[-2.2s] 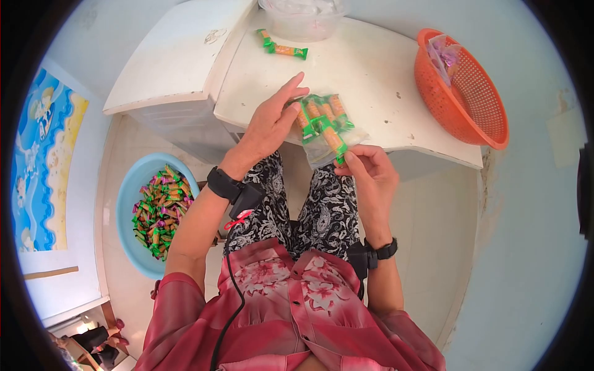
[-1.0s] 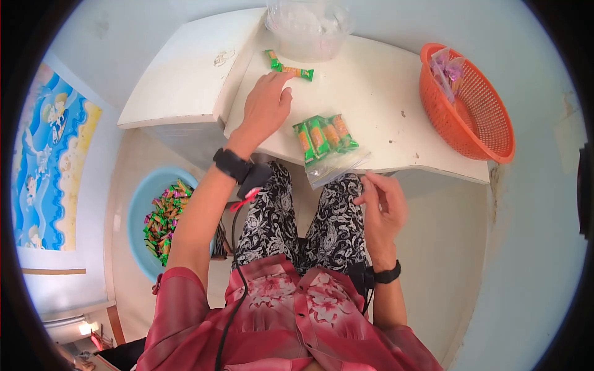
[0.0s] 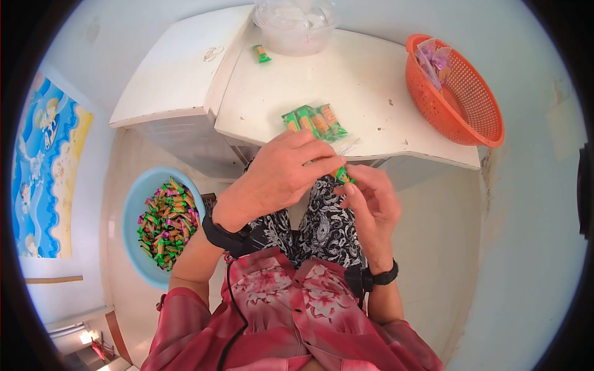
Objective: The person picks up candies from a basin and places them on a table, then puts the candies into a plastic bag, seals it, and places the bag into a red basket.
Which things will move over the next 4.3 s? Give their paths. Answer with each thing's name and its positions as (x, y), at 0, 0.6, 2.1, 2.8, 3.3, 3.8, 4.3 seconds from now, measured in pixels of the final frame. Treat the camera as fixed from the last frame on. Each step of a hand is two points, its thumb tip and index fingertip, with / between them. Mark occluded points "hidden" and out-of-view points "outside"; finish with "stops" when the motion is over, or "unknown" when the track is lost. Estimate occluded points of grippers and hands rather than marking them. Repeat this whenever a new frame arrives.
green and orange wrapped candy: (338, 173) (355, 172) (330, 120) hidden hidden hidden hidden
green and orange wrapped candy: (262, 54) (262, 54) (262, 54) (261, 50) (263, 54) (334, 192) (361, 176)
left hand: (319, 173)/(339, 158) (292, 111)/(295, 82) (301, 116)/(310, 102) (271, 68)/(267, 52) (260, 68)/(262, 62) (305, 192)/(319, 178) (328, 162)/(330, 136)
right hand: (348, 188)/(353, 168) (363, 197)/(373, 182) (327, 153)/(333, 134) (356, 184)/(358, 171) (360, 188)/(361, 177) (343, 208)/(356, 171) (368, 199)/(376, 190)

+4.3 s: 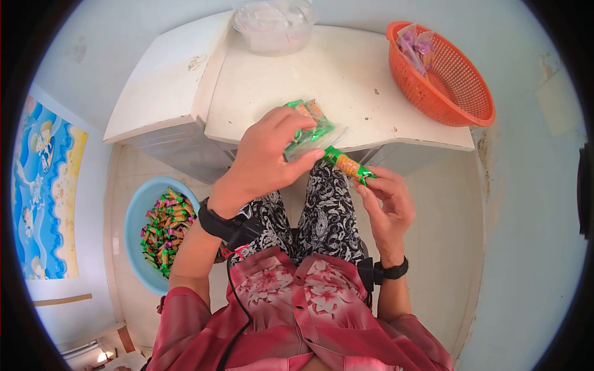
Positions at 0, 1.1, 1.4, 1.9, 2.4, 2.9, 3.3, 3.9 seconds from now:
clear plastic zip bag: (311, 130) (312, 116) (308, 114) (308, 130) (301, 123) stops
left hand: (314, 155)/(314, 130) (324, 136)/(329, 132) (323, 141)/(329, 136) (285, 141)/(277, 114) (282, 141)/(275, 96) (297, 139)/(295, 81) (298, 136)/(299, 82) (276, 170)/(275, 145)
right hand: (359, 189)/(366, 179) (333, 145)/(337, 134) (328, 142)/(329, 130) (349, 154)/(347, 140) (331, 135)/(329, 122) (313, 136)/(311, 88) (309, 135)/(301, 96) (344, 159)/(337, 139)

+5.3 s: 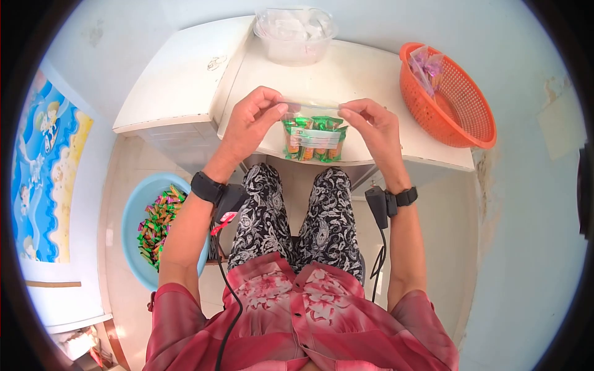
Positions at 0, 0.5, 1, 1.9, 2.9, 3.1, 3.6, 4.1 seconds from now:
left hand: (282, 107)/(284, 104) (297, 113)/(299, 93) (318, 111)/(309, 109) (298, 106)/(293, 104) (300, 108)/(295, 105) (294, 108)/(290, 105) (289, 108)/(285, 105) (287, 107)/(284, 105)
right hand: (343, 113)/(342, 108) (342, 111)/(341, 109) (345, 112)/(345, 109) (351, 111)/(351, 108) (318, 110)/(322, 106) (325, 111)/(329, 110) (351, 113)/(357, 110) (355, 110)/(359, 110)

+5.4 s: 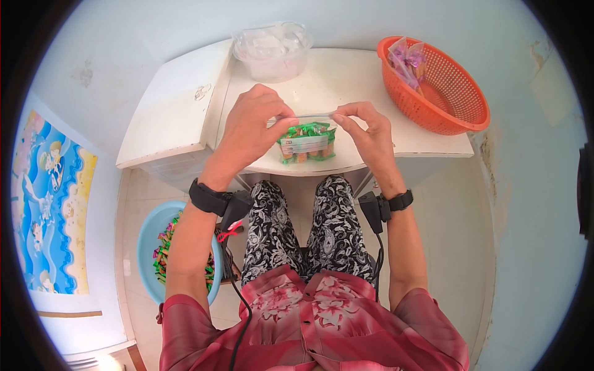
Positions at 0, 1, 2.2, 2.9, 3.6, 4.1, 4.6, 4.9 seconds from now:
clear plastic zip bag: (306, 140) (306, 138) (305, 139) (303, 143) (300, 140) (304, 115) (303, 142) (306, 143)
left hand: (293, 122)/(286, 119) (273, 127)/(272, 120) (271, 127)/(268, 126) (275, 126)/(274, 122) (270, 124)/(268, 122) (271, 119)/(272, 113) (273, 173)/(280, 157) (291, 160)/(296, 130)
right hand: (336, 118)/(337, 115) (336, 115)/(336, 114) (336, 118)/(335, 115) (295, 121)/(296, 108) (327, 116)/(329, 114) (338, 110)/(339, 106) (337, 165)/(336, 160) (336, 167)/(334, 162)

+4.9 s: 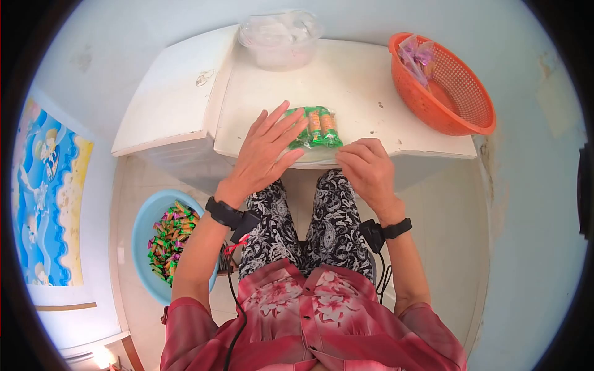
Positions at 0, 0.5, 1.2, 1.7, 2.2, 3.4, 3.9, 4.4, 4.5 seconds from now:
clear plastic zip bag: (314, 134) (316, 132) (320, 119) (318, 134) (319, 134) (313, 134) (314, 131) (305, 128) (313, 125)
left hand: (298, 151)/(304, 121) (302, 170)/(307, 144) (287, 108)/(287, 101) (298, 119)/(297, 104) (303, 115)/(298, 109) (295, 115)/(291, 111) (288, 114)/(283, 110) (279, 108)/(274, 104) (281, 104)/(276, 99)
right hand: (343, 161)/(342, 156) (345, 164)/(345, 157) (356, 97)/(356, 92) (353, 107)/(351, 102) (346, 111)/(346, 102) (346, 108)/(347, 106) (337, 115)/(334, 94) (324, 105)/(323, 103) (330, 101)/(329, 98)

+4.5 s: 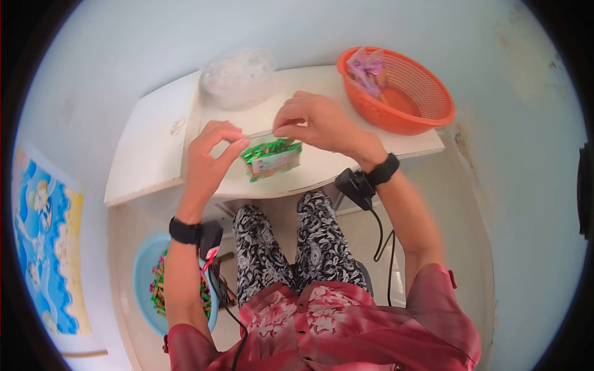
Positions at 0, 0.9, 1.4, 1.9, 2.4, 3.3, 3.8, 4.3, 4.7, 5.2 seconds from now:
clear plastic zip bag: (272, 156) (412, 91) (393, 105) hidden hidden hidden hidden hidden hidden hidden
handful of green wrapped candies: hidden hidden hidden hidden hidden hidden hidden (174, 254) (176, 256) (169, 266)
left hand: (242, 143)/(238, 139) (240, 174)/(243, 170) (234, 186)/(237, 182) (224, 201)/(226, 197) (184, 267)/(183, 265) (184, 276)/(175, 261) (194, 280)/(187, 272) (181, 251)/(181, 252) (185, 251)/(179, 262) (176, 258)/(174, 264)
right hand: (282, 132)/(282, 130) (424, 75)/(424, 76) (405, 107)/(407, 106) (382, 105)/(380, 102) (326, 211)/(316, 208) (253, 236)/(248, 232) (248, 230)/(244, 227) (265, 229)/(257, 227) (282, 223)/(272, 221) (281, 246)/(273, 243)

